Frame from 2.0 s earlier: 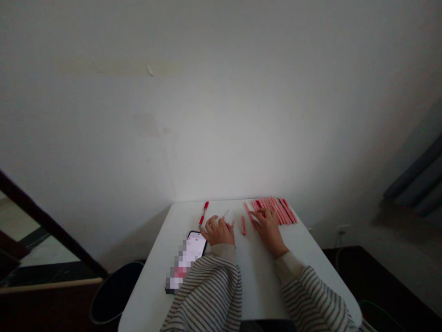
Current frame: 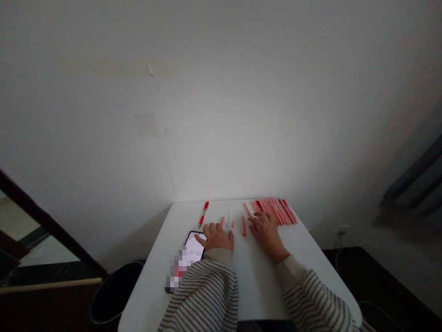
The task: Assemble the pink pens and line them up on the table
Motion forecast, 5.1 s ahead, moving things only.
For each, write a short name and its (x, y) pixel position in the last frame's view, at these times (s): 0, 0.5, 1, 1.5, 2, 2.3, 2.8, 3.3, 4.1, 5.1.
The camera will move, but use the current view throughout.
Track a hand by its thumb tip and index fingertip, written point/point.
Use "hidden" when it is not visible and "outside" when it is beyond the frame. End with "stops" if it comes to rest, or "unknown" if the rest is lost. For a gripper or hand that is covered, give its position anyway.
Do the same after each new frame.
small pink pen clicker: (233, 224) (233, 224) (234, 225) hidden hidden hidden hidden hidden hidden (243, 224)
left hand: (229, 232)/(220, 226) (230, 231)/(219, 225) (230, 231)/(220, 225) (230, 232)/(221, 220) (232, 227)/(233, 224) (232, 225)/(232, 225) (233, 224)/(234, 223) (236, 225)/(236, 224) (234, 228)/(236, 227) (238, 228)/(239, 227)
right hand: (252, 225)/(249, 220) (242, 224)/(237, 220) (241, 225)/(235, 223) (245, 221)/(244, 219) (248, 221)/(247, 220) (249, 222)/(246, 220) (249, 221)/(246, 219) (247, 222)/(245, 220) stops

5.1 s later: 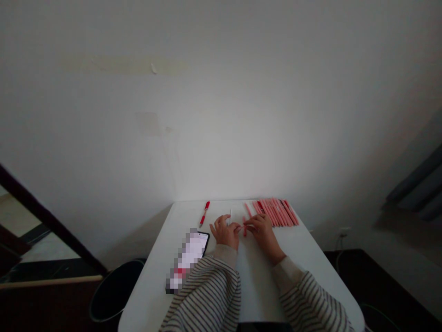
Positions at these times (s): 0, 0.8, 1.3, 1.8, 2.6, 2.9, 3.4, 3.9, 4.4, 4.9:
pink pen barrel: (244, 228) (244, 228) (244, 228) (245, 227) (245, 223) (246, 220) (244, 223) (243, 224) (246, 220) (250, 216)
small pink pen clicker: (244, 224) (245, 224) (243, 225) (238, 225) (234, 224) (236, 222) (237, 224) hidden hidden hidden
left hand: (238, 228)/(240, 228) (240, 228)/(240, 226) (241, 228)/(240, 226) (236, 228)/(235, 225) (231, 225)/(231, 223) (233, 226)/(233, 223) (237, 227)/(236, 225) (237, 227)/(237, 225) (231, 229)/(229, 224) (231, 231)/(229, 229)
right hand: (247, 225)/(244, 223) (247, 224)/(246, 223) (246, 225)/(245, 222) (248, 227)/(242, 222) (249, 223)/(247, 220) (251, 222)/(249, 218) (250, 223)/(247, 220) (248, 224)/(246, 221) (250, 221)/(247, 216) (253, 218)/(251, 214)

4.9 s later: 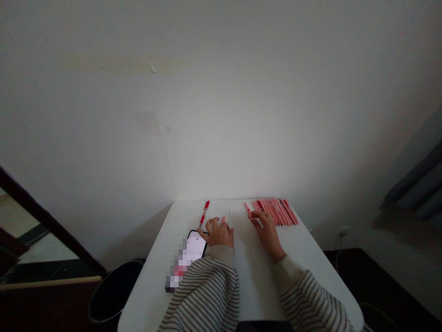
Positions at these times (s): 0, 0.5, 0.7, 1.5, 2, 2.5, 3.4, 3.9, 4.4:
left hand: (230, 230)/(229, 228) (228, 230)/(228, 226) (228, 230)/(227, 226) (228, 230)/(227, 227) (228, 230)/(227, 227) (227, 229)/(226, 227) (222, 224)/(223, 224) stops
right hand: (253, 217)/(251, 214) (248, 220)/(249, 219) (250, 220)/(250, 217) (252, 219)/(249, 219) (251, 219)/(248, 217) (251, 219)/(249, 213) (248, 225)/(244, 220) (257, 218)/(254, 213) (257, 218)/(254, 214)

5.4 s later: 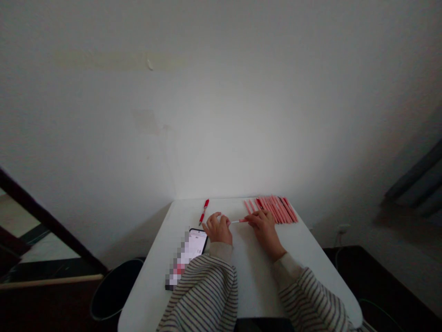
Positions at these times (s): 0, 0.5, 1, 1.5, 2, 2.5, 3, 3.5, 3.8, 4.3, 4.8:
left hand: (226, 222)/(228, 222) (227, 222)/(223, 216) (227, 225)/(226, 221) (225, 222)/(226, 221) (223, 219)/(224, 220) (224, 220)/(224, 220) (225, 220)/(227, 221) (226, 220)/(228, 222) (226, 221)/(228, 221) (225, 221)/(224, 217) (221, 224)/(219, 223)

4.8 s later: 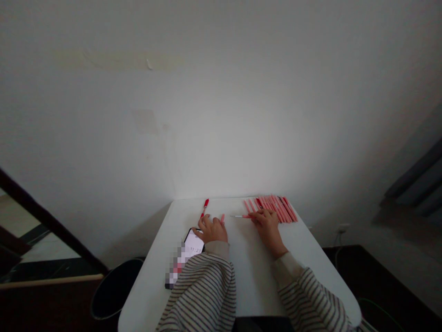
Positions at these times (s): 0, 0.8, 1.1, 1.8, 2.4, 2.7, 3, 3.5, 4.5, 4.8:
pink pen tip section: (222, 219) (226, 218) (227, 218) (230, 219) (234, 221) stops
left hand: (221, 223)/(218, 223) (218, 220)/(220, 218) (218, 220)/(221, 218) (222, 219)/(225, 218) (227, 219)/(229, 220) stops

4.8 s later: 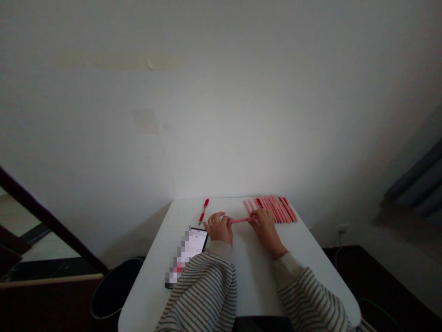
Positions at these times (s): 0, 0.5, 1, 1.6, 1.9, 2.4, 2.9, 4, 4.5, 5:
right hand: (249, 219)/(250, 216) (249, 218)/(250, 219) (248, 218)/(250, 217) (247, 220)/(250, 215) (248, 219)/(249, 217) (246, 221)/(248, 214) (248, 218)/(249, 220) (252, 217)/(251, 219) (249, 218)/(250, 215) (258, 212)/(257, 210)

